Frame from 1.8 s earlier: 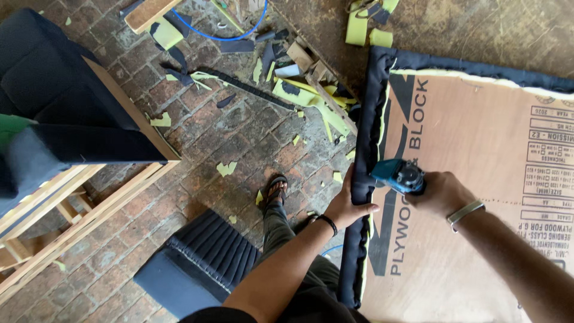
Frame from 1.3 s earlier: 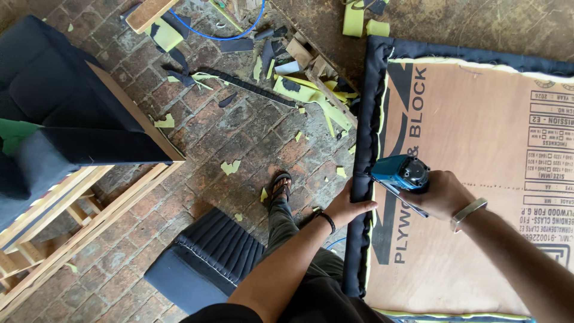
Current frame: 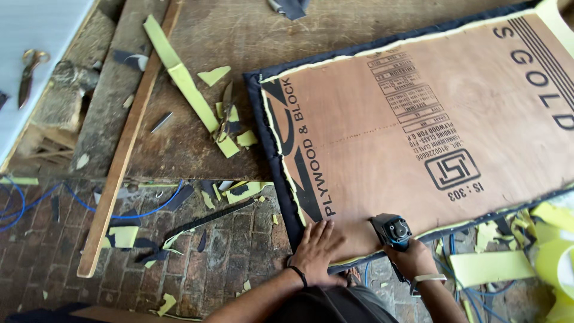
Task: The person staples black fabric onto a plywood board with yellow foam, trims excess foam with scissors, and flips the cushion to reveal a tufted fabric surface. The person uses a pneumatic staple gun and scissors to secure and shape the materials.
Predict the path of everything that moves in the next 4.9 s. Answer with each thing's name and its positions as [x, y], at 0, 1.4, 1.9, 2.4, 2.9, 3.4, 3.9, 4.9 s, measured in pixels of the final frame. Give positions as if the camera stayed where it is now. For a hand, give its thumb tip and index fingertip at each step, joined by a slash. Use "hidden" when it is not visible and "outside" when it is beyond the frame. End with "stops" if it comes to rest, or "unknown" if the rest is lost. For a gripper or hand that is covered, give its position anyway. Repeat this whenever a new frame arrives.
blue pneumatic staple gun: [394, 235] outside outside outside [367, 262] [559, 318] [523, 297] [421, 133]
plywood board padded with foam and black fabric: [422, 135] [409, 145] [418, 143] [465, 182] [475, 196] [466, 199] [455, 167] [462, 116]
left hand: [339, 275]/[339, 229] [417, 267]/[437, 235] [397, 266]/[433, 240] [377, 233]/[403, 225] [304, 215]/[299, 211] [346, 247]/[316, 207] [323, 202]/[312, 164] [324, 203]/[315, 193]
right hand: [387, 248]/[400, 252] [565, 294]/[557, 297] [530, 319]/[524, 318] outside [348, 257]/[350, 251] [546, 309]/[544, 309] [510, 295]/[506, 294] [422, 159]/[422, 146]

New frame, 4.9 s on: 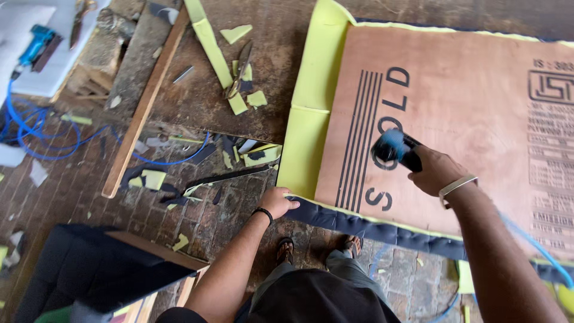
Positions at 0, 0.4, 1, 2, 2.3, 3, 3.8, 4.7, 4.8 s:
blue pneumatic staple gun: [398, 151] [399, 173] [425, 217] [414, 170] stops
plywood board padded with foam and black fabric: [462, 135] [399, 181] stops
large metal scissors: [239, 74] [239, 74] [245, 86] [288, 172] [330, 203] [315, 200] [314, 196] [317, 214] [342, 230]
left hand: [299, 205]/[294, 194] [275, 177]/[274, 177] [252, 110]/[242, 103] [310, 187]/[311, 184] [283, 231]/[277, 213] [278, 229]/[282, 230] [286, 227]/[283, 219] [273, 242]/[272, 237] [268, 250]/[271, 247]
right hand: [409, 176]/[414, 161] [391, 188]/[399, 170] [391, 199]/[399, 183] [296, 226]/[295, 219] [363, 229]/[368, 208] [345, 187]/[342, 175] [346, 183]/[342, 170] [361, 209]/[365, 197] [376, 237]/[383, 227]

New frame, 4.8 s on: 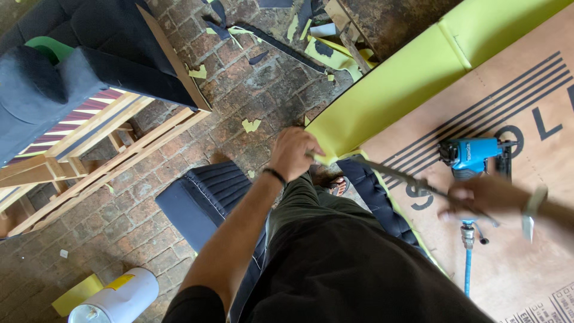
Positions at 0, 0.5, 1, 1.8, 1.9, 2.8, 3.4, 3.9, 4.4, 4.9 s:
large metal scissors: [417, 184] [347, 179] [338, 173] [362, 148] [359, 153] [340, 131] [355, 111] [376, 84] [414, 42] [437, 20]
small foam and black fabric offcut: hidden [315, 166] [312, 162] [330, 63] [347, 64] [340, 65] [335, 66] [335, 66] hidden hidden
left hand: [316, 157]/[321, 155] [304, 168]/[314, 166] [299, 166]/[310, 169] [330, 68]/[325, 56] [348, 81]/[343, 67] [337, 107]/[332, 111] [312, 107]/[311, 107] [301, 86]/[301, 88] [302, 69]/[300, 70] outside
right hand: [438, 211]/[448, 207] [370, 203]/[383, 213] [344, 201]/[358, 208] [349, 170]/[358, 178] [329, 190]/[339, 207] [317, 138]/[306, 156] [335, 112]/[325, 133] [359, 92]/[343, 118] [390, 47]/[374, 76] [407, 27]/[392, 55]

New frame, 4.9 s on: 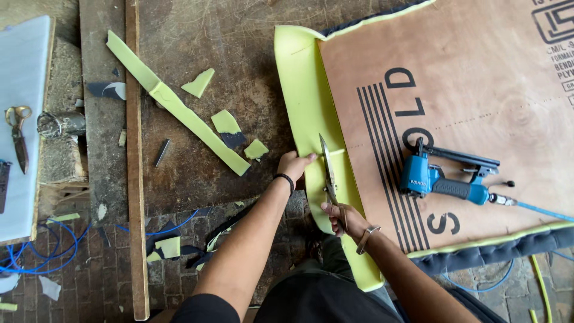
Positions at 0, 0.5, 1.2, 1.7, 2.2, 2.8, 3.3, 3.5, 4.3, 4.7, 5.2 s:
large metal scissors: [329, 181] [321, 164] [315, 144] [317, 127] [312, 109] [311, 94] [311, 83] [312, 73] [319, 70] [346, 93] [341, 75]
wide yellow foam strip: [311, 161] [307, 156] [299, 159] [304, 159] [301, 158] [292, 148] [303, 138] [306, 138] [285, 109] [285, 117] [285, 117]
left hand: [314, 155]/[310, 157] [307, 153]/[309, 155] [299, 125]/[301, 132] [297, 116]/[298, 119] [295, 114]/[297, 116] [289, 95]/[282, 95] [292, 51]/[288, 58] [293, 53]/[288, 59] [265, 35]/[244, 17] [319, 50]/[324, 52] [312, 55]/[312, 53]
right hand: [323, 206]/[332, 221] [317, 188]/[327, 201] [314, 162]/[317, 179] [314, 148]/[318, 167] [303, 132]/[311, 148] [303, 112]/[309, 128] [303, 100]/[311, 113] [301, 93]/[306, 109] [318, 87]/[329, 106] [362, 98]/[359, 126] [361, 76]/[359, 105]

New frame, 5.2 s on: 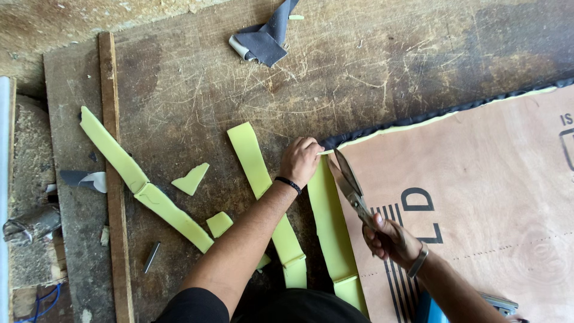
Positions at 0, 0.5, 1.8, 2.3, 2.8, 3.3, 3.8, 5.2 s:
large metal scissors: [356, 199] [350, 197] [345, 166] [384, 262] outside outside outside outside
small rectangular yellow foam offcut: hidden hidden [321, 136] [311, 174] outside hidden hidden hidden
left hand: [319, 152]/[319, 151] [319, 154]/[318, 158] [319, 126]/[321, 123] [313, 163]/[324, 159] outside outside outside outside
right hand: [381, 213]/[377, 238] [355, 222]/[368, 238] [366, 184]/[382, 176] [364, 293]/[368, 307] outside outside outside outside

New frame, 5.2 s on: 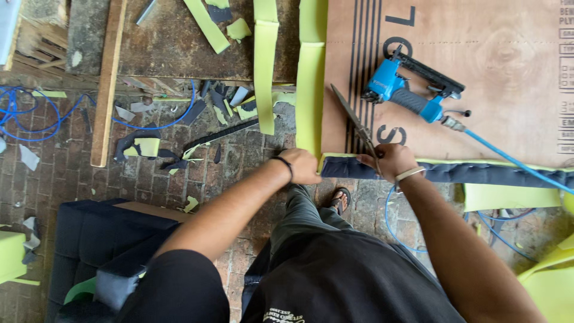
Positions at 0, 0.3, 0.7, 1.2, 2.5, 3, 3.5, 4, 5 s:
large metal scissors: [361, 132] [368, 136] [369, 154] [407, 51] [400, 41] stops
left hand: [314, 181]/[302, 177] [298, 149]/[286, 150] [310, 101]/[303, 102] [330, 16]/[329, 13] outside outside outside outside outside
right hand: [358, 160]/[375, 164] [362, 164]/[381, 171] [366, 181]/[382, 188] [393, 84]/[407, 94] outside outside outside outside outside

